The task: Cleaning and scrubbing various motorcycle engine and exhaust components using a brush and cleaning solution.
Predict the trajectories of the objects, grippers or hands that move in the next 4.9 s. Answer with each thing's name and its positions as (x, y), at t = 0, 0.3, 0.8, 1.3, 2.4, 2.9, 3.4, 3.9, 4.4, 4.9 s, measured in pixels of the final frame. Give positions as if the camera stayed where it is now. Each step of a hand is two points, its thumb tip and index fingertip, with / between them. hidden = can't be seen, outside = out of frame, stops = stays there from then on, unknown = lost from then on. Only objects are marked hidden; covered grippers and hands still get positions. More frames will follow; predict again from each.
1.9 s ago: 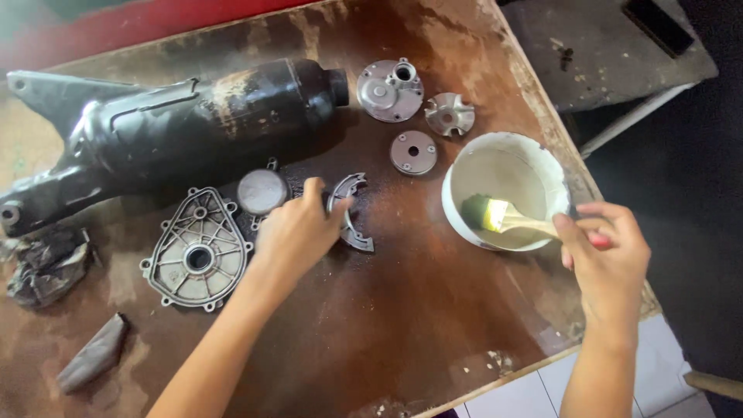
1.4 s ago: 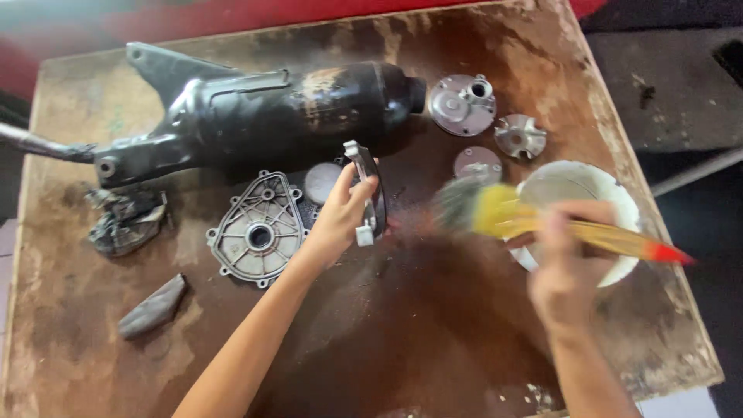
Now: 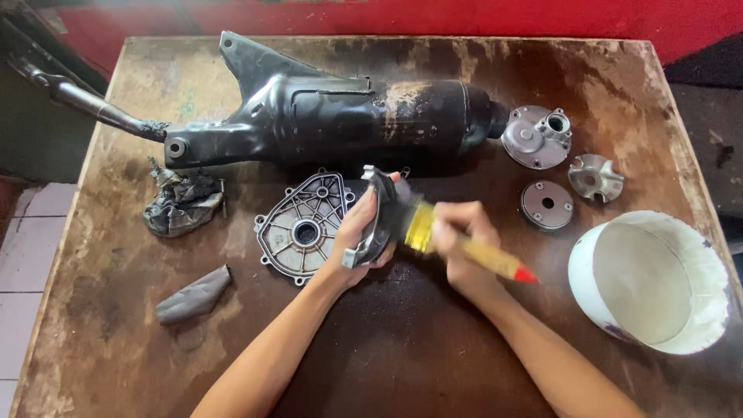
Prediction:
curved metal brake shoe: (378, 217) (381, 219) (381, 225) (382, 232) (384, 234) (383, 233) (381, 231) stops
yellow paintbrush with red tip: (459, 243) (463, 236) (463, 244) (461, 255) (465, 247) (463, 247) (457, 260) (451, 269) (448, 273) (445, 269)
left hand: (373, 193)/(399, 175) (377, 197)/(401, 178) (382, 200)/(403, 179) (383, 207)/(397, 188) (374, 205)/(399, 186) (364, 198)/(401, 187) stops

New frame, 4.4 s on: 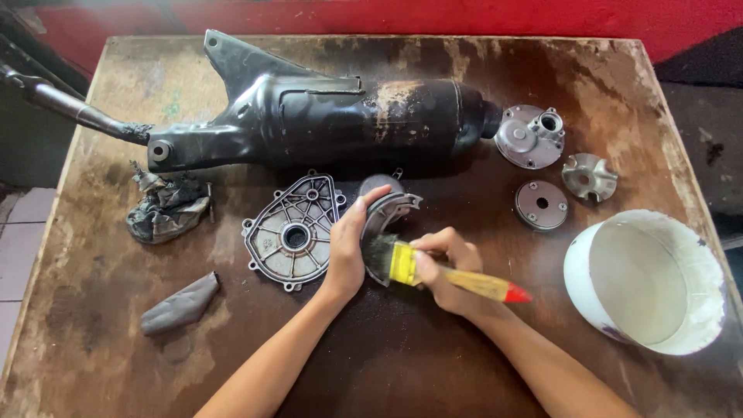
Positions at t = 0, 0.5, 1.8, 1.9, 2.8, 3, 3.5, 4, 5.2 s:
yellow paintbrush with red tip: (442, 274) (440, 270) (444, 256) (445, 266) (444, 250) (459, 242) (459, 246) (459, 244) (458, 263)

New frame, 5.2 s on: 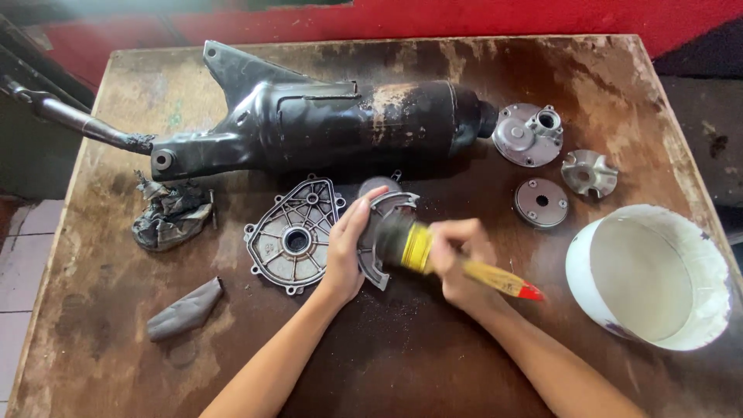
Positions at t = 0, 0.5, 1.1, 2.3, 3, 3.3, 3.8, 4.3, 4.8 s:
yellow paintbrush with red tip: (455, 262) (453, 257) (453, 246) (449, 260) (446, 267) (450, 273) (446, 272) stops
right hand: (431, 244)/(436, 234) (433, 234)/(429, 223) (420, 235)/(432, 220) (416, 239)/(421, 222) (423, 236)/(427, 222) (418, 252)/(418, 239) (414, 250)/(416, 234) (415, 244)/(418, 228) (418, 240)/(421, 224)

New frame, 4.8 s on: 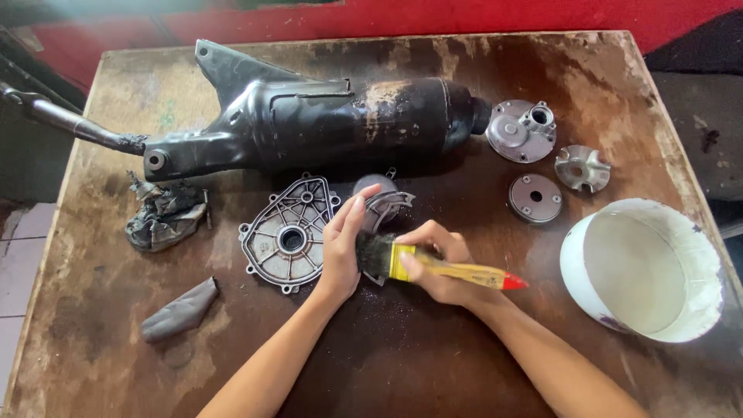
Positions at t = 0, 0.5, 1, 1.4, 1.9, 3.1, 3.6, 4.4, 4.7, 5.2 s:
curved metal brake shoe: (370, 225) (372, 225) (369, 228) (369, 234) (371, 235) (371, 226) (374, 226) (369, 226) (373, 217) (378, 210)
yellow paintbrush with red tip: (439, 268) (442, 264) (439, 260) (449, 238) (452, 236) (444, 254) (440, 264) (443, 251) (444, 243) (460, 242)
left hand: (359, 202)/(380, 188) (362, 203)/(381, 188) (362, 203)/(381, 187) (359, 201)/(380, 186) (361, 202)/(382, 185) (361, 202)/(382, 186) (362, 201)/(384, 187) (346, 202)/(372, 200) (354, 201)/(372, 202) (362, 208)/(371, 210)
right hand: (414, 237)/(417, 220) (417, 236)/(421, 220) (416, 233)/(421, 218) (414, 232)/(416, 219) (414, 232)/(417, 219) (411, 236)/(412, 225) (413, 237)/(414, 225) (418, 229)/(425, 216) (413, 235)/(416, 221) (428, 236)/(436, 224)

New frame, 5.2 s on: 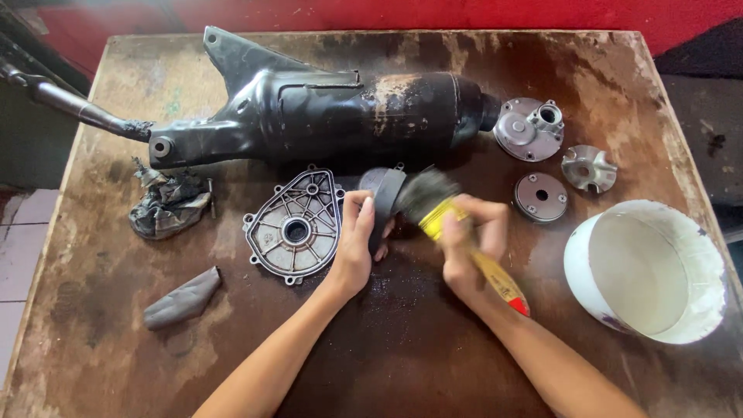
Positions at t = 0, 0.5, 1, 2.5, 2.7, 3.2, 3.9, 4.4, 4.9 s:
curved metal brake shoe: (384, 207) (392, 208) (398, 218) (396, 213) (391, 210) (391, 209) (392, 209) (400, 216) (396, 216)
yellow paintbrush with red tip: (466, 242) (465, 251) (460, 264) (447, 271) (451, 259) (462, 239) (454, 253) (462, 261) (461, 258)
left hand: (368, 205)/(376, 207) (378, 209)/(386, 209) (374, 207)/(378, 226) (362, 210)/(387, 212) (361, 209)/(383, 208) (361, 207)/(387, 209) (363, 208)/(387, 208) (364, 212)/(389, 217) (360, 209)/(386, 216)

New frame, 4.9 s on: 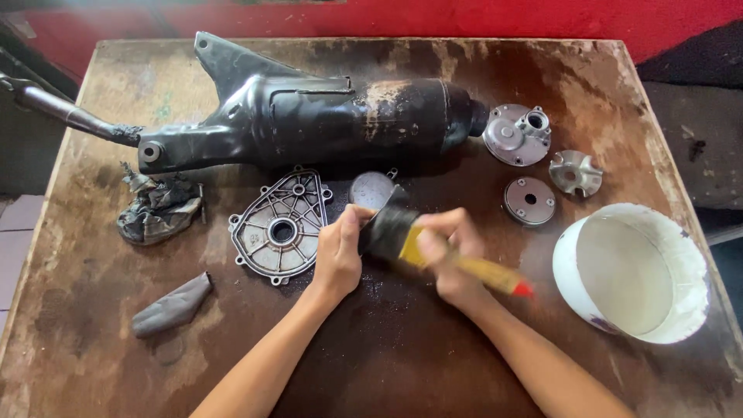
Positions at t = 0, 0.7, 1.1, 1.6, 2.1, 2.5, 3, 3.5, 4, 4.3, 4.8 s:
curved metal brake shoe: (384, 217) (380, 217) (383, 212) (377, 210) (376, 210) (383, 211) (381, 211) (375, 207) (370, 210) (385, 212) (368, 215)
yellow paintbrush with red tip: (448, 258) (443, 267) (453, 243) (446, 251) (448, 247) (445, 261) (433, 266) (436, 257) (449, 240) (461, 246) (617, 225)
left hand: (348, 211)/(375, 218) (356, 211)/(372, 215) (356, 210)/(375, 213) (351, 205)/(370, 208) (352, 206)/(371, 208) (360, 213)/(377, 209) (346, 202)/(373, 204) (346, 204)/(369, 197) (353, 201)/(367, 207) (365, 204)/(383, 216) (344, 204)/(367, 230)
right hand: (434, 227)/(433, 212) (431, 229)/(440, 212) (427, 227)/(437, 209) (419, 236)/(426, 219) (422, 233)/(429, 217) (422, 235)/(427, 219) (414, 233)/(422, 216) (408, 238)/(414, 220) (415, 227)/(421, 214) (429, 225)/(435, 211) (581, 204)/(584, 201)

